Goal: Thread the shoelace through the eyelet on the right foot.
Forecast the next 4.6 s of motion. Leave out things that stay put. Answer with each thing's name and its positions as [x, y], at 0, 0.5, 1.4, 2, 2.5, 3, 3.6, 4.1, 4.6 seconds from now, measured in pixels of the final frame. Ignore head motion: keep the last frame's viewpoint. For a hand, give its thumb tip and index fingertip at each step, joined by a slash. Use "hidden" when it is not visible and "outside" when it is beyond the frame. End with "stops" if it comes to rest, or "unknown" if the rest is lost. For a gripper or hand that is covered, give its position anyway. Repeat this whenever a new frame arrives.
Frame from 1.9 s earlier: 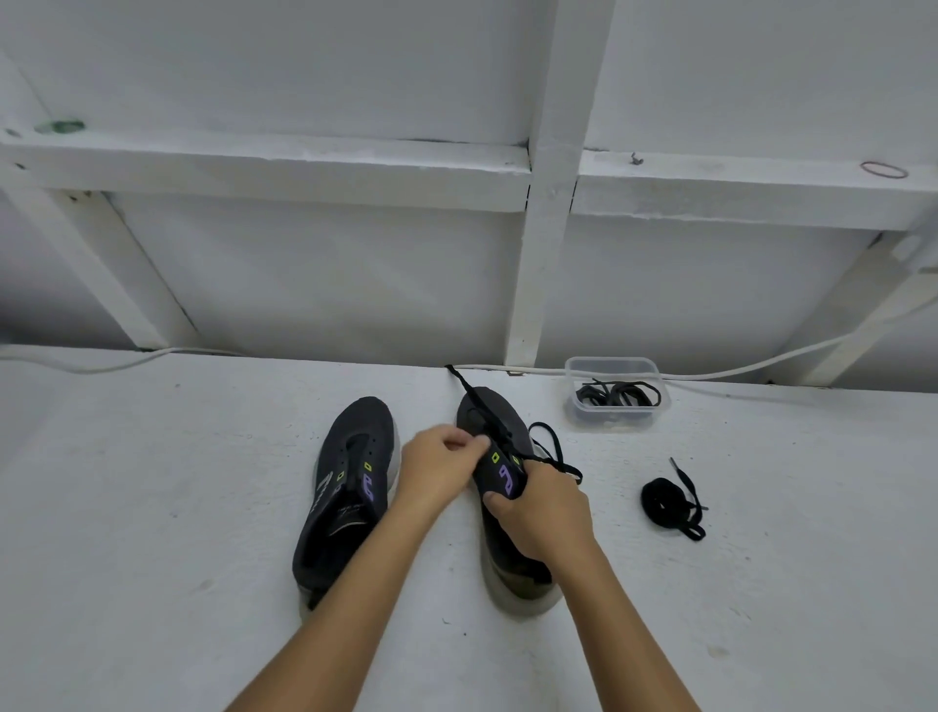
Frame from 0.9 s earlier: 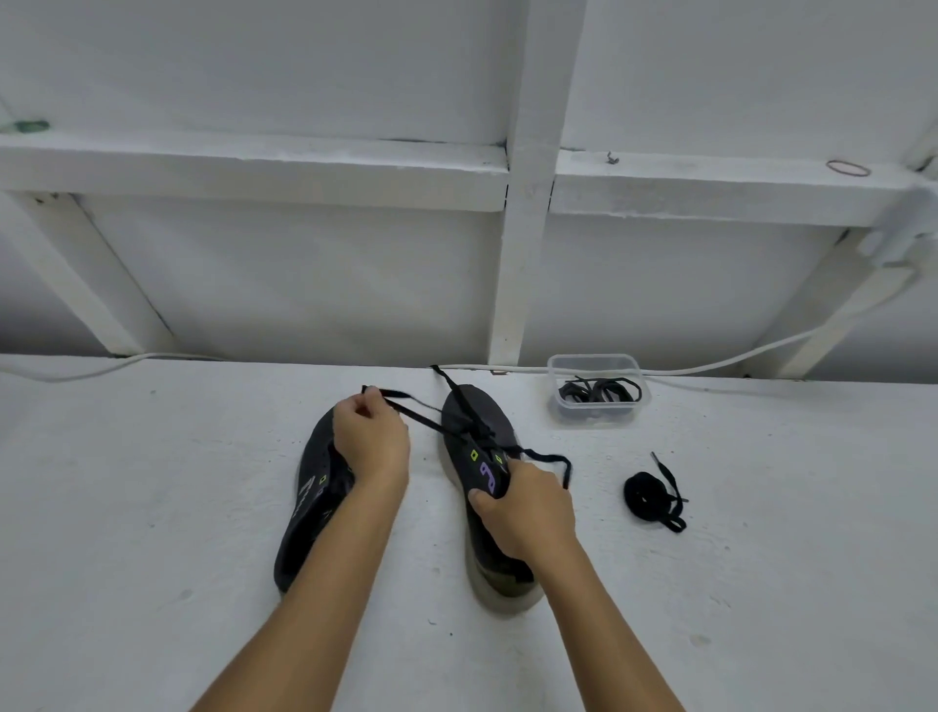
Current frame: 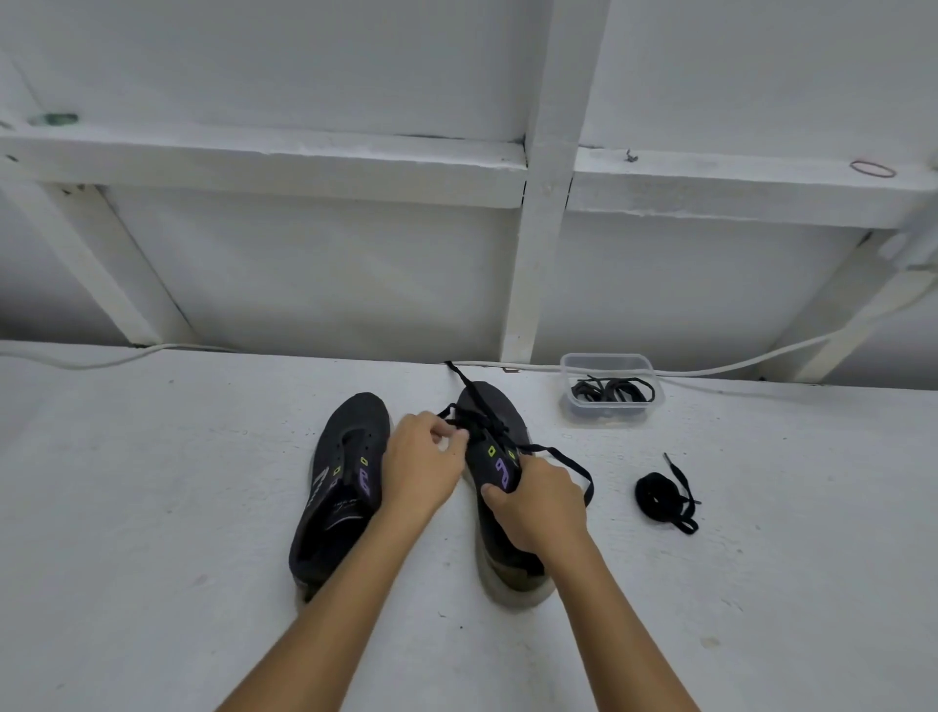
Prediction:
black shoelace: [492, 430] [460, 417] [454, 416] [457, 404] [464, 407] stops
left hand: [462, 430]/[449, 430] [373, 376]/[376, 384] [484, 432]/[477, 436] [485, 435]/[476, 431] [472, 433]/[476, 440] [477, 438]/[484, 429] [479, 439]/[482, 438] stops
right hand: [487, 480]/[509, 476] [489, 480]/[511, 477] [486, 478]/[511, 474] [487, 478]/[510, 472] [516, 439]/[512, 449] [494, 441]/[487, 441] [494, 444]/[487, 446] stops

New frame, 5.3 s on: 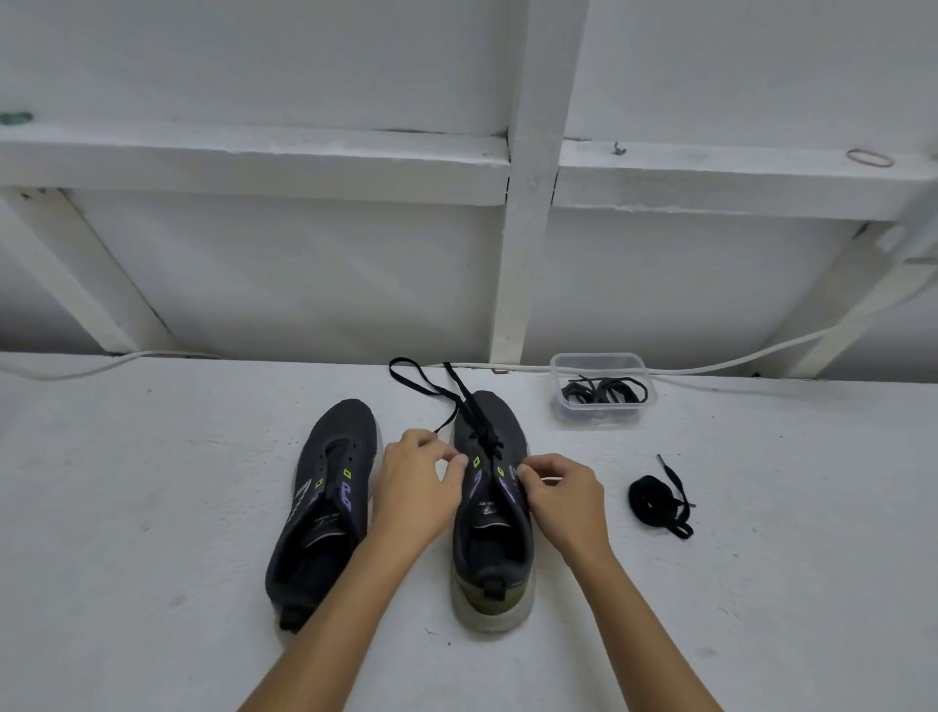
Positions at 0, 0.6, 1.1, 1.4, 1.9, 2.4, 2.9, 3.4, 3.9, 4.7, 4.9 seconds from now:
dark gray sneaker: [491, 509] [458, 507] stops
black shoelace: [457, 407] [445, 414] [451, 417] [461, 420] [465, 422] [466, 423] [474, 427] [469, 433] [469, 436] [494, 438] [486, 444]
left hand: [459, 455]/[458, 457] [496, 501]/[444, 442] [483, 504]/[439, 441] [486, 502]/[445, 441] [485, 504]/[444, 445] [486, 501]/[438, 447] stops
right hand: [522, 467]/[517, 468] [470, 454]/[468, 456] [471, 452]/[477, 455] [494, 432]/[497, 435] [505, 433]/[497, 422] [493, 429]/[494, 435] [515, 423]/[507, 426] [470, 455]/[471, 460] [490, 454]/[489, 457] [571, 403]/[568, 395] [524, 441]/[524, 425]

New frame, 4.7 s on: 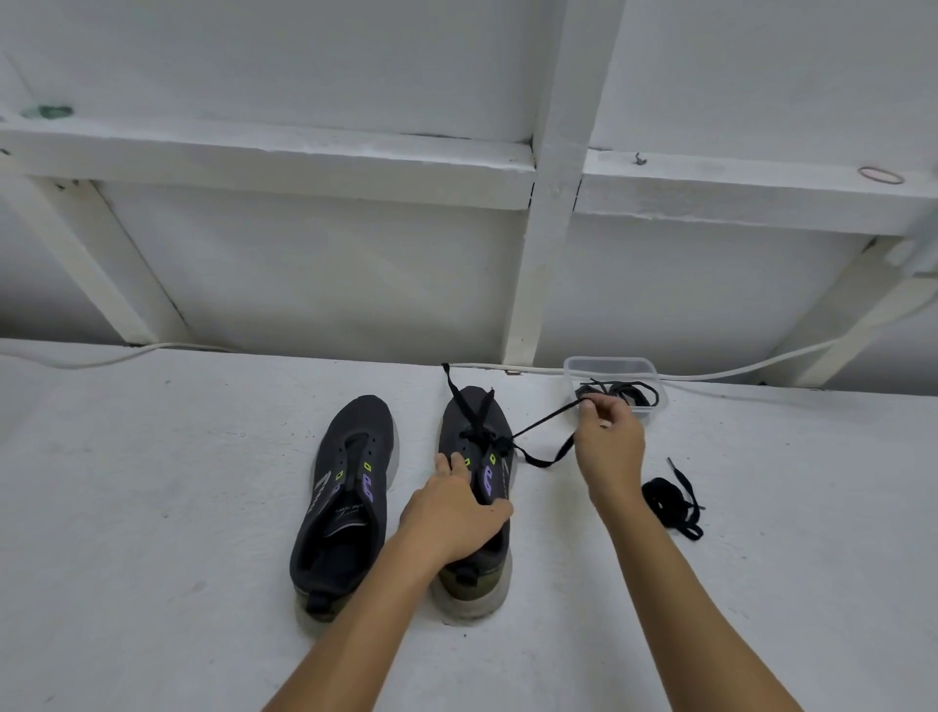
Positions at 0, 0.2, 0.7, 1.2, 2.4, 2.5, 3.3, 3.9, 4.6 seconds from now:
dark gray sneaker: [473, 502] [472, 501] [474, 501] [473, 501] [473, 501] [471, 501] [472, 500] [473, 500] [490, 512]
black shoelace: [510, 436] [502, 441] [490, 435] [495, 440] [497, 432] [497, 433] [498, 433] [511, 437] [516, 441]
left hand: [504, 499]/[455, 445] [503, 498]/[453, 446] [502, 500]/[453, 446] [502, 498]/[453, 445] [478, 444]/[485, 448] [478, 443]/[482, 448] [483, 446]/[484, 456] [459, 432]/[460, 420] [470, 420]/[468, 424]
right hand: [586, 404]/[583, 396] [539, 440]/[540, 424] [511, 438]/[504, 448] [499, 446]/[498, 460] [501, 446]/[493, 439] [503, 445]/[499, 443] [502, 448]/[496, 447] [492, 464]/[499, 466] [494, 464]/[507, 491]

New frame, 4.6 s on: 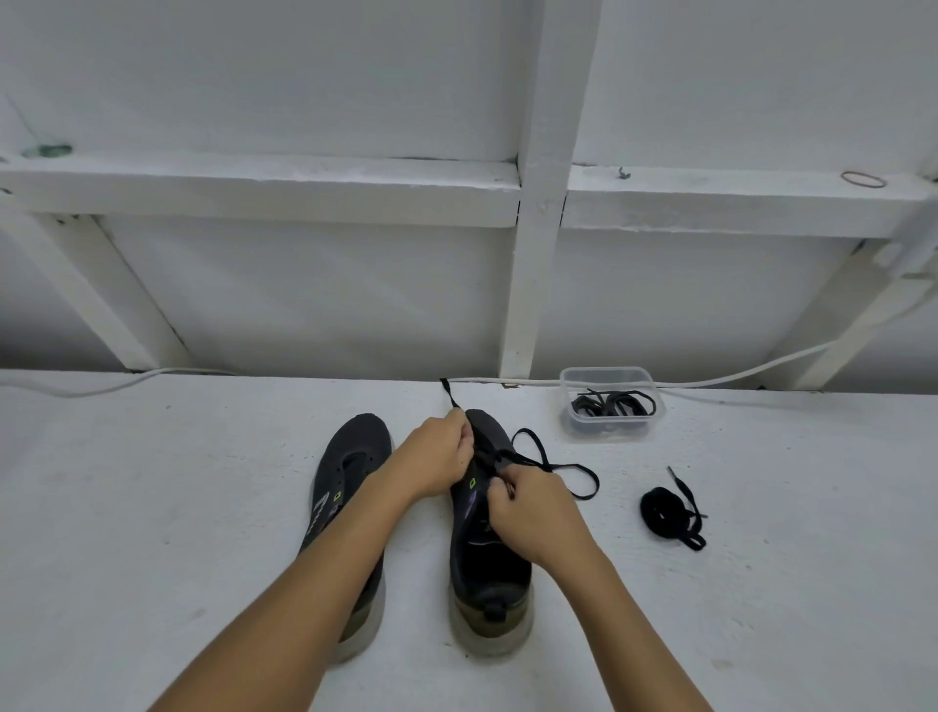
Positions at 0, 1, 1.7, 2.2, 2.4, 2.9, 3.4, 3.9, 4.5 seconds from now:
black shoelace: [513, 455] [508, 462] [484, 457] [466, 449] [472, 449] [457, 442] [441, 429] [441, 425] [403, 402]
left hand: [466, 436]/[465, 440] [443, 418]/[445, 423] [459, 453]/[445, 456] [433, 435]/[414, 459] [458, 446]/[447, 452] [439, 429]/[418, 457] [400, 389]/[399, 417] [417, 407]/[417, 416] [442, 449]/[441, 453]
right hand: [491, 480]/[504, 507] [461, 522]/[488, 478] [459, 516]/[486, 485] [461, 519]/[484, 493] stops

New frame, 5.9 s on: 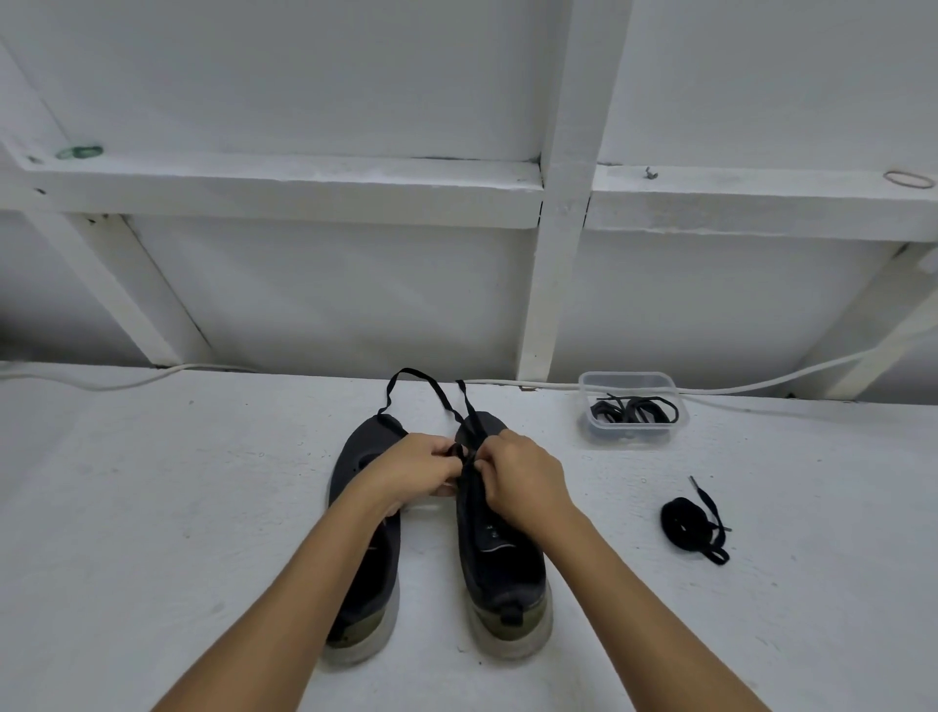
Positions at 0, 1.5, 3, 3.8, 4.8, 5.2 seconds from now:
dark gray sneaker: [500, 531] [493, 532] [483, 538] stops
black shoelace: [435, 407] [446, 412] [480, 420] stops
left hand: [455, 471]/[469, 467] [533, 510]/[484, 473] [500, 514]/[469, 482] stops
right hand: [481, 456]/[480, 456] [506, 462]/[503, 465] [583, 426]/[582, 425] [514, 466]/[511, 450] [577, 457]/[574, 460] [518, 456]/[519, 463]

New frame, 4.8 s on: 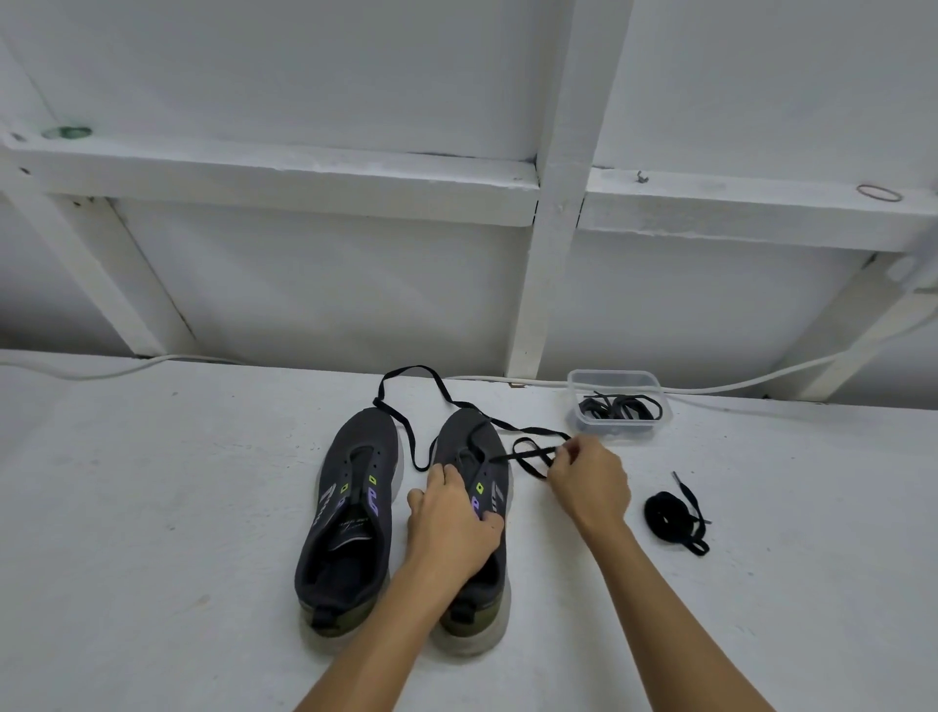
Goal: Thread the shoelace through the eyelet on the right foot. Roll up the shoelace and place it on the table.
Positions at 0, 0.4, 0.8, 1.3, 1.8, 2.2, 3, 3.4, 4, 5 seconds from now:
black shoelace: [475, 417] [472, 419] [477, 425] [479, 424] [481, 425] [478, 424] [478, 424] [479, 425] [480, 425] [501, 428]
left hand: [487, 505]/[454, 478] [487, 506]/[452, 476] [489, 504]/[451, 473] [476, 456]/[479, 452] [478, 459]/[483, 461] [475, 456]/[480, 457] [481, 459]/[485, 462] [482, 459]/[489, 464] [478, 458]/[483, 450] [494, 440]/[507, 434]
right hand: [565, 452]/[562, 455] [508, 450]/[509, 457] [545, 466]/[542, 451] [502, 464]/[497, 469] [502, 465]/[498, 464] [503, 464]/[498, 466] [504, 465]/[499, 467] [504, 466]/[500, 466] [520, 459]/[512, 463] [539, 440]/[529, 462]

